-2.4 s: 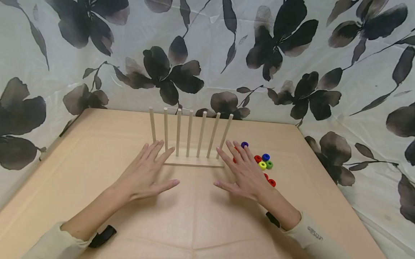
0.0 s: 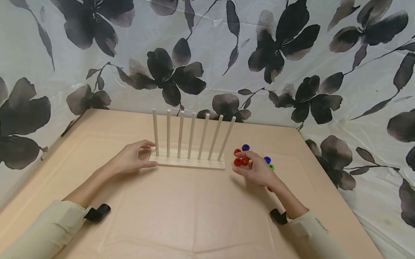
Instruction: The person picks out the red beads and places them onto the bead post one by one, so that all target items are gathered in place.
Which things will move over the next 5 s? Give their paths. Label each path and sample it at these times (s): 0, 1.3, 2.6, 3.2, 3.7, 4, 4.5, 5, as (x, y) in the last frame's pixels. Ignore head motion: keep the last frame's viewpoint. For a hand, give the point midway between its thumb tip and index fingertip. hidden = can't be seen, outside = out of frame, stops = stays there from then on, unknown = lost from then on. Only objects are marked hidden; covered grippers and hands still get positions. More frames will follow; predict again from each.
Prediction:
red bead: (238, 163) (238, 163) (238, 161) (240, 153) (241, 143) (243, 138) (246, 130) (246, 123)
right hand: (234, 164) (238, 164) (237, 162) (238, 154) (239, 144) (242, 139) (244, 130) (245, 124)

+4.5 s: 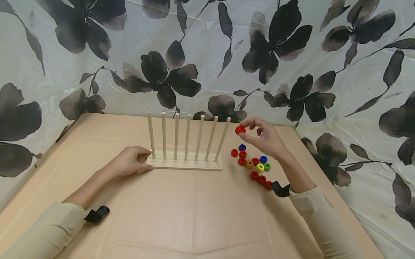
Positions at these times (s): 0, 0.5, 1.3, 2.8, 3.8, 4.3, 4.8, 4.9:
red bead: (241, 130) (240, 124) (230, 114) (207, 158) stops
right hand: (240, 131) (240, 124) (229, 115) (216, 119) (222, 120) (230, 122) (235, 132) (235, 134)

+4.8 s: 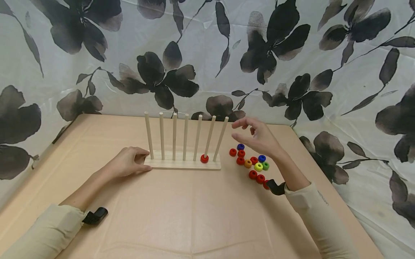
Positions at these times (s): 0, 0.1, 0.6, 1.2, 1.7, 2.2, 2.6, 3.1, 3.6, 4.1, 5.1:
red bead: (240, 161) (240, 161) (240, 161) (240, 161) (240, 161) (240, 161) (240, 161) (240, 161) (240, 162) (240, 162) (242, 152)
right hand: (232, 132) (233, 134) (235, 144) (237, 154) (240, 157) (240, 161) (240, 162) (240, 162) (239, 164) (239, 163) (241, 153)

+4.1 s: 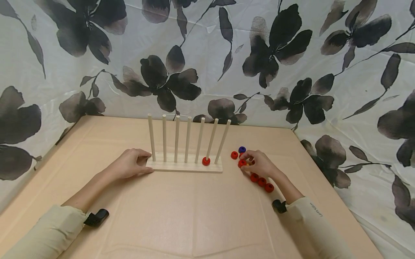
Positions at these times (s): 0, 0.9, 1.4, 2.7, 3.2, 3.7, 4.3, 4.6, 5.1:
red bead: (242, 164) (244, 154) (245, 145) (243, 126) (239, 121) (230, 119) (223, 119) (220, 118) (218, 120)
right hand: (241, 166) (243, 155) (243, 147) (243, 127) (238, 122) (229, 120) (221, 120) stops

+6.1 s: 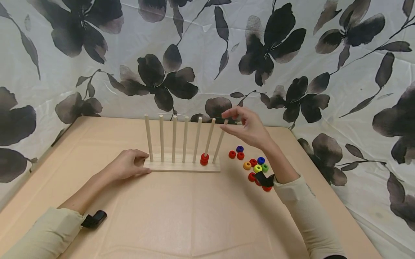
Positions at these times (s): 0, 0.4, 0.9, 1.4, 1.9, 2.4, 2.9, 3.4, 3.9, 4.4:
right hand: (221, 122) (228, 125) (232, 132) (234, 140) (233, 148) (233, 153) stops

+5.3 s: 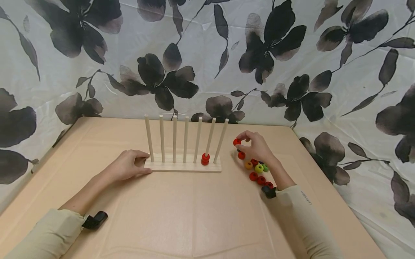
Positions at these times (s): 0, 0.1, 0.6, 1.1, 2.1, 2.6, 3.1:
red bead: (237, 142) (237, 141) (238, 134) (239, 126) (232, 114) (221, 116) (216, 118)
right hand: (236, 143) (237, 142) (238, 135) (239, 127) (232, 115) (221, 118) (216, 119)

